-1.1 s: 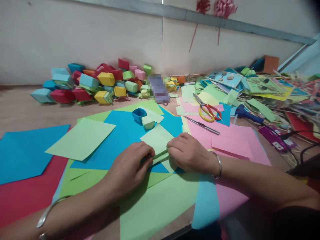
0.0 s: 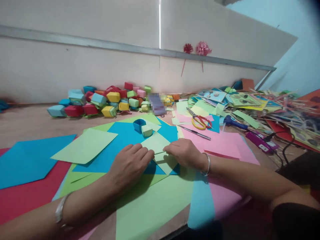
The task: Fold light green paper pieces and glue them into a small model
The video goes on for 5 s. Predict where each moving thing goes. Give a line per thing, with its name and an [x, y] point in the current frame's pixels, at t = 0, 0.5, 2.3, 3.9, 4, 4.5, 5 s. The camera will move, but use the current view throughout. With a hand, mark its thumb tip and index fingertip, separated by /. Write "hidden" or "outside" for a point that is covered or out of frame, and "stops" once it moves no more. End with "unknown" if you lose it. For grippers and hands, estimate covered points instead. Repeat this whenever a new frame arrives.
narrow light green paper strip: [158, 157] [160, 162] [123, 138] [144, 140] [143, 139] [144, 141] [144, 138]
left hand: [147, 153]/[148, 158] [151, 157]/[157, 160] [141, 129]/[134, 148] [154, 150]/[151, 153] [153, 150]/[152, 152] [156, 156]/[155, 150] unknown
right hand: [169, 150]/[166, 152] [164, 159]/[167, 162] [155, 146]/[152, 143] [149, 155]/[154, 155] [149, 154]/[154, 154] [151, 155]/[157, 148] [148, 156]/[154, 156]

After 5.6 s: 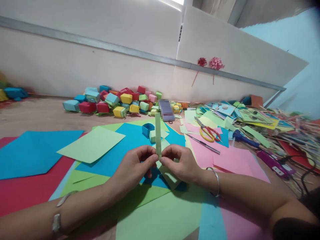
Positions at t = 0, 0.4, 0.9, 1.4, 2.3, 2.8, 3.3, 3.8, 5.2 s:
narrow light green paper strip: [158, 137] [160, 134] [158, 139] [159, 148] [166, 140] [161, 142] [150, 174] [157, 180] [163, 149]
left hand: [163, 155]/[156, 160] [165, 157]/[159, 159] [162, 158]/[158, 159] [165, 158]/[158, 158] [164, 158]/[161, 154] [165, 159]/[156, 158] [164, 161]/[157, 158] [166, 160]/[157, 156] [163, 156]/[158, 153]

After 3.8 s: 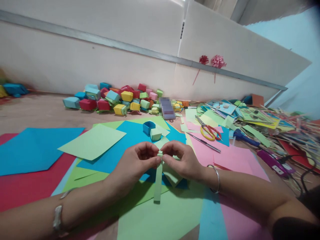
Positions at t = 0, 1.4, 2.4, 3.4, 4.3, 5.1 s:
narrow light green paper strip: [158, 178] [165, 147] [162, 145] [163, 145] [164, 147] [164, 170]
right hand: [163, 156]/[161, 154] [163, 155]/[165, 159] [163, 155]/[163, 155] [161, 155]/[161, 154] [162, 162]/[164, 157] [166, 159]/[164, 160]

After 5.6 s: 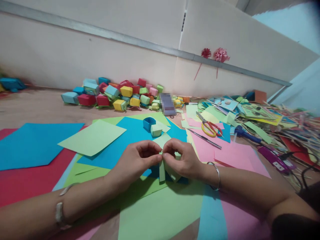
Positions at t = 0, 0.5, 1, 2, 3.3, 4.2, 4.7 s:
narrow light green paper strip: [162, 168] [160, 171] [160, 179] [163, 147] [162, 142] [160, 144] [160, 155]
left hand: [168, 157]/[162, 154] [166, 155]/[162, 157] [167, 161]/[157, 159] [163, 151]/[154, 150] [164, 150]/[154, 149] [165, 155]/[157, 148] [163, 153]/[161, 151]
right hand: [165, 155]/[166, 157] [164, 154]/[165, 156] [164, 159]/[164, 159] [161, 151]/[163, 154] [158, 150]/[165, 146] [159, 154]/[162, 148] [166, 151]/[161, 156]

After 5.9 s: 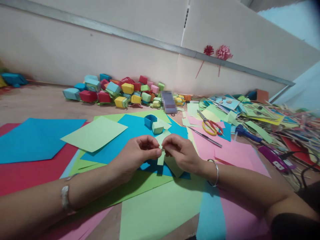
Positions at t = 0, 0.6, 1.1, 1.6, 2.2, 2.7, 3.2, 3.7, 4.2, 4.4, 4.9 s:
narrow light green paper strip: [161, 156] [162, 145] [163, 143] [162, 148] [162, 151] [160, 147] [163, 148] [167, 186] [167, 189] [159, 173] [143, 143]
left hand: [167, 152]/[158, 149] [165, 145]/[154, 145] [166, 149]/[158, 144] [166, 152]/[161, 150] [168, 153]/[160, 149] [164, 150]/[157, 147] [167, 148]/[160, 151] [171, 179]/[159, 193] [172, 195]/[157, 203] [158, 130]/[151, 139] [143, 112]/[133, 122]
right hand: [165, 147]/[163, 150] [161, 147]/[164, 148] [159, 148]/[163, 145] [158, 154]/[166, 151] [163, 152]/[166, 149] [160, 151]/[163, 149] [165, 148]/[167, 156] [173, 183]/[192, 185] [161, 195]/[178, 195] [170, 135]/[167, 144] [176, 147]/[177, 137]

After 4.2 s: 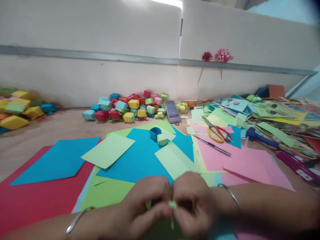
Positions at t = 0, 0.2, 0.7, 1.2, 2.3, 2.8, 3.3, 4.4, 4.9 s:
narrow light green paper strip: [173, 205] [164, 188] [148, 158] [137, 137] stops
light green rectangular paper piece: [176, 162] [176, 162] [177, 165] [172, 181] [171, 169] [170, 169] [165, 170] [174, 174] [171, 170]
left hand: [172, 217]/[159, 225] [158, 146]/[153, 155] [145, 130]/[137, 139] [163, 163]/[167, 157] [155, 162]/[159, 164] [157, 163]/[161, 164] [146, 156]/[151, 158] [160, 176]/[159, 183] [156, 170]/[160, 172]
right hand: [164, 214]/[182, 214] [170, 151]/[169, 159] [180, 158]/[181, 148] [182, 161]/[180, 166] [181, 161]/[186, 164] [182, 166]/[185, 168] [187, 165]/[190, 169] [188, 171]/[191, 176] [182, 167]/[185, 170]

